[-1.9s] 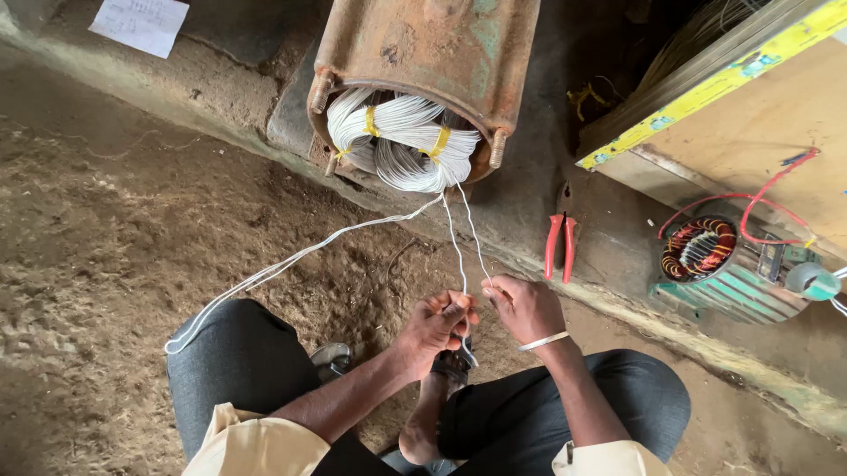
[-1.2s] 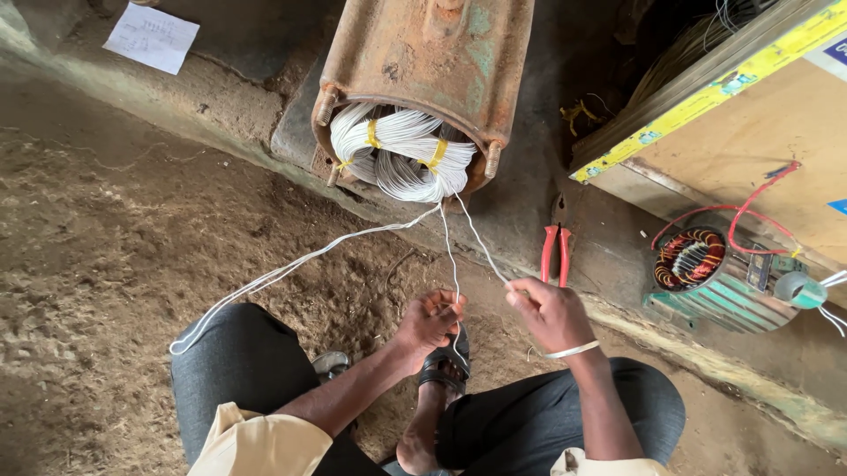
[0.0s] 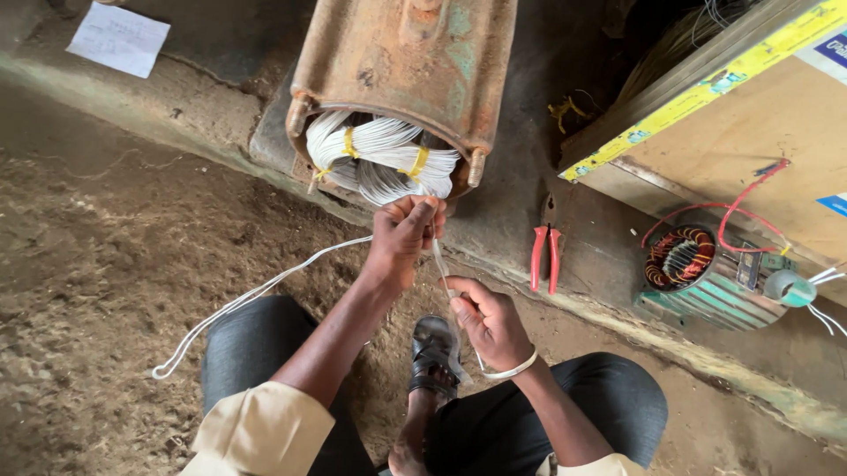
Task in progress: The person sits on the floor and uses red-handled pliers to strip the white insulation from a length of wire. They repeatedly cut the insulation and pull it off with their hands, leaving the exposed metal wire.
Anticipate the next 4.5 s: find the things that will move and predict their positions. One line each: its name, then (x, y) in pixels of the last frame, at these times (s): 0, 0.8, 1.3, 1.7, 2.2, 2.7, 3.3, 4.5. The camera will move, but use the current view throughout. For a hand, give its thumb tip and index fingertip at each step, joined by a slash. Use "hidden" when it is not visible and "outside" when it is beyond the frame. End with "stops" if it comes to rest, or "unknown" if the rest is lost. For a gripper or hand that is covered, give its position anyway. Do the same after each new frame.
red-handled pliers: (547, 241) (555, 228) (546, 236) (578, 221) (582, 283) (574, 286) (597, 281) (531, 297)
white insulated lead wire: (442, 267) (459, 279) stops
white insulated lead wire: (445, 283) (457, 288) (457, 288) (457, 288) (430, 276) (446, 294) (446, 294) (462, 288)
left hand: (435, 201)/(441, 212) (437, 301)/(457, 273) (441, 315)/(460, 278) (446, 299)/(470, 273) (432, 265)/(439, 245) (455, 293)/(458, 274) (439, 306)/(449, 287) (465, 311)/(464, 286)
right hand: (454, 302)/(445, 285) (530, 255)/(548, 249) (533, 260)/(546, 249) (570, 238)/(569, 222) (586, 333)/(567, 299) (576, 319)/(547, 286) (566, 320)/(569, 288) (522, 326)/(514, 304)

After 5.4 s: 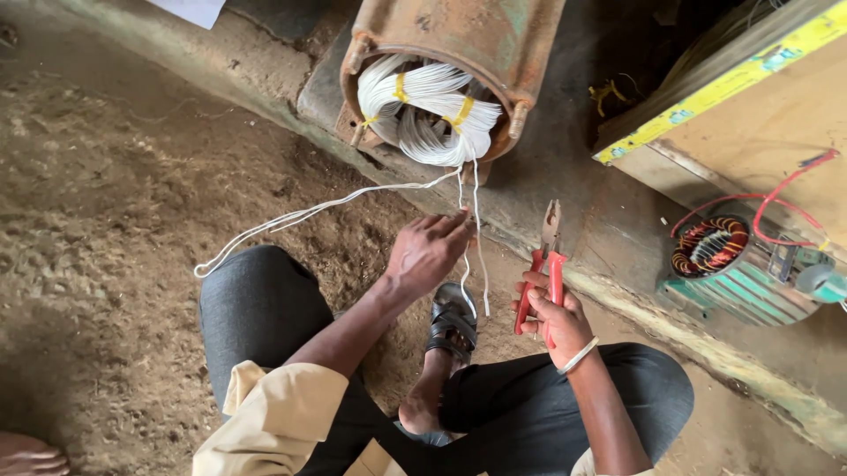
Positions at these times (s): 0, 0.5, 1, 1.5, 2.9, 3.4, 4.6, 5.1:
red-handled pliers: (547, 262) (550, 262) (544, 258) (537, 259) (570, 256) (563, 254) (555, 262) (550, 262)
white insulated lead wire: (464, 242) (400, 177) (410, 235) (462, 251) (466, 247) (466, 247) (450, 173) (463, 245)
left hand: (459, 237)/(475, 216) (417, 179)/(423, 176) (406, 239)/(408, 231) (444, 271)/(458, 266) (463, 263)/(475, 250) (459, 269)/(470, 245) (454, 187)/(453, 184) (475, 262)/(477, 251)
right hand: (534, 293)/(528, 276) (537, 291)/(531, 276) (532, 289)/(524, 275) (525, 289)/(519, 276) (547, 295)/(546, 267) (548, 293)/(541, 276) (542, 294)/(535, 286) (536, 293)/(530, 284)

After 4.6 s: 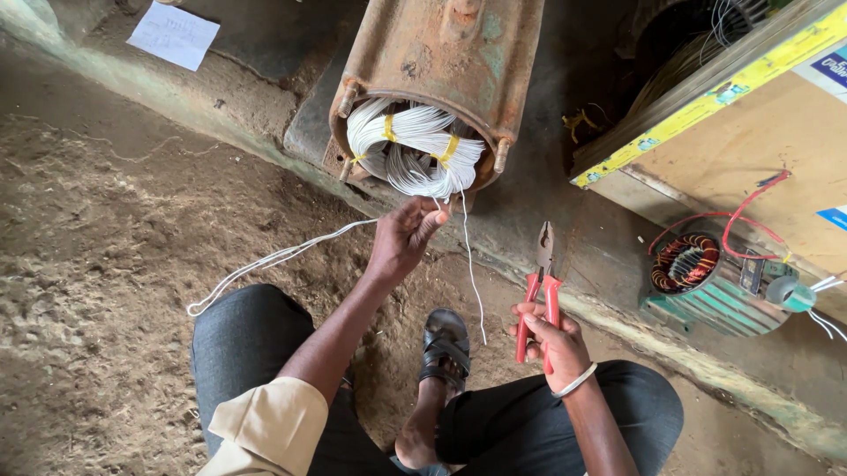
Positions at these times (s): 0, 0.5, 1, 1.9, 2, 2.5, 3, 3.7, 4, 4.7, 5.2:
red-handled pliers: (543, 286) (537, 285) (520, 285) (497, 315) (494, 319) (500, 320) (520, 316) (522, 279) (514, 269) (511, 274) (531, 268)
white insulated lead wire: (471, 267) (471, 267) (471, 267) (476, 260) (482, 260) (478, 250) (478, 268) (515, 231) (512, 230) (507, 228) (500, 233)
white insulated lead wire: (438, 205) (456, 274) stops
left hand: (442, 216)/(441, 213) (465, 289)/(466, 277) (454, 252)/(453, 221) (454, 241)/(470, 233) (459, 235)/(473, 231) (485, 269)/(497, 261) (468, 260)/(477, 257) (500, 224)/(501, 224) (498, 224)/(499, 225) (496, 223)/(498, 223) (497, 231)/(503, 225)
right hand: (532, 317)/(524, 309) (526, 316)/(519, 308) (506, 320)/(506, 298) (495, 351)/(498, 324) (491, 353)/(494, 326) (492, 354)/(492, 327) (512, 347)/(508, 324) (509, 314)/(510, 286) (503, 298)/(494, 280) (500, 302)/(501, 300) (524, 293)/(519, 276)

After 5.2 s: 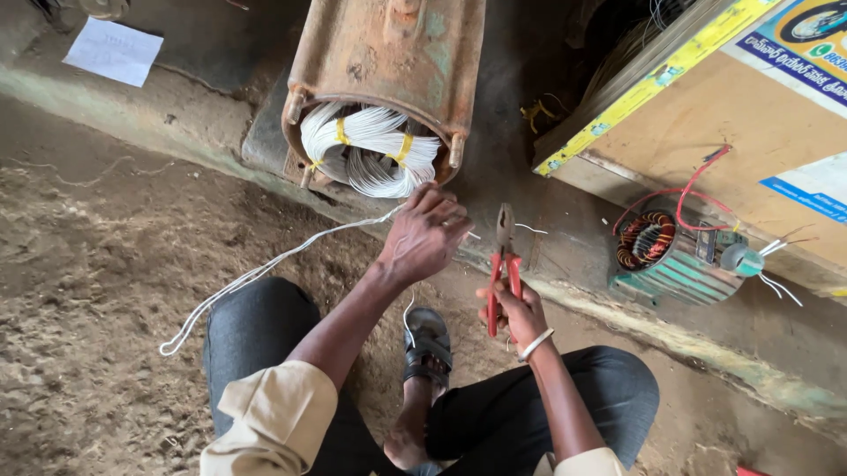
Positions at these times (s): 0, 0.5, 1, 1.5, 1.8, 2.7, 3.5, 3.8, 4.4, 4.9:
red-handled pliers: (504, 262) (582, 263) (561, 295) (489, 310) (475, 300) (469, 284) (504, 278) (484, 285) (488, 270) (491, 253)
white insulated lead wire: (467, 231) (442, 229) (442, 229) (442, 229) (442, 229) (442, 229) (442, 229) (450, 230) (466, 223) (465, 218)
white insulated lead wire: (412, 294) (412, 294) (455, 278) (459, 255) (459, 259) (455, 246) (405, 218) hidden hidden hidden
left hand: (464, 230)/(469, 224) (403, 278)/(411, 257) (447, 267)/(451, 252) (449, 254)/(447, 248) (439, 250)/(442, 248) (438, 246)/(444, 247) (454, 259)/(448, 250) (441, 239)/(454, 225) (451, 231)/(460, 216) (469, 224)/(459, 211)
right hand: (499, 287)/(494, 270) (594, 286)/(566, 256) (565, 325)/(552, 285) (483, 340)/(482, 319) (466, 334)/(465, 309) (459, 310)/(459, 304) (501, 301)/(495, 283) (484, 313)/(474, 293) (480, 302)/(475, 292) (478, 286)/(485, 260)

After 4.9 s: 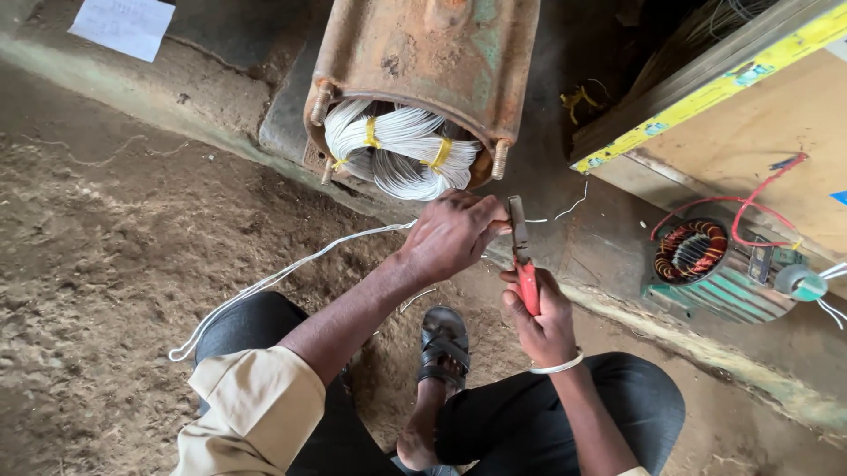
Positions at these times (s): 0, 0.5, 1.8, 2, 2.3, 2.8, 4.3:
red-handled pliers: (523, 259) (512, 263) (521, 271) (515, 267) (506, 258) (526, 272) (531, 289)
left hand: (504, 230)/(494, 214) (504, 259)/(486, 229) (498, 250)/(495, 216) (494, 248)/(492, 227) (500, 225)/(501, 197) (515, 255)/(498, 224) (481, 230)/(479, 192)
right hand: (507, 294)/(515, 265) (506, 295)/(496, 290) (516, 302)/(507, 301) (515, 305)/(500, 306) (501, 287)/(483, 274) (515, 301)/(510, 293) (527, 329)/(513, 304)

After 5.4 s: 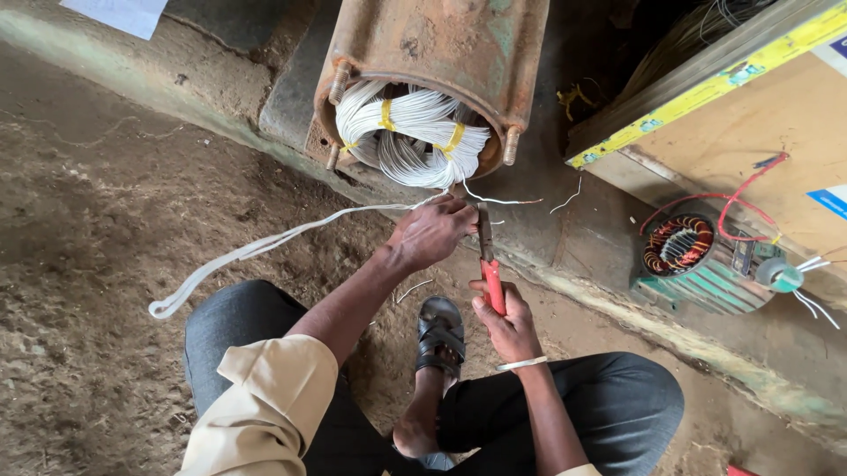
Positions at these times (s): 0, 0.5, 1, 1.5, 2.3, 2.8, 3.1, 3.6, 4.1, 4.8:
white insulated lead wire: (474, 222) (468, 223) (474, 216) (471, 222) (467, 222) (461, 230) (462, 228) (463, 219) (466, 218) (459, 234)
left hand: (459, 222)/(473, 211) (484, 260)/(468, 211) (484, 257)/(462, 224) (487, 259)/(467, 232) (468, 233)/(470, 214) (452, 233)/(453, 220) (454, 231)/(457, 218) (483, 253)/(469, 233) (461, 235)/(444, 234) (443, 233)/(450, 238)
right hand: (475, 299)/(478, 283) (481, 291)/(474, 292) (480, 285)/(468, 282) (484, 294)/(483, 294) (500, 289)/(488, 276) (487, 299)/(475, 287) (480, 299)/(469, 296) (480, 287)/(471, 291) (499, 277)/(480, 267) (495, 300)/(483, 292)

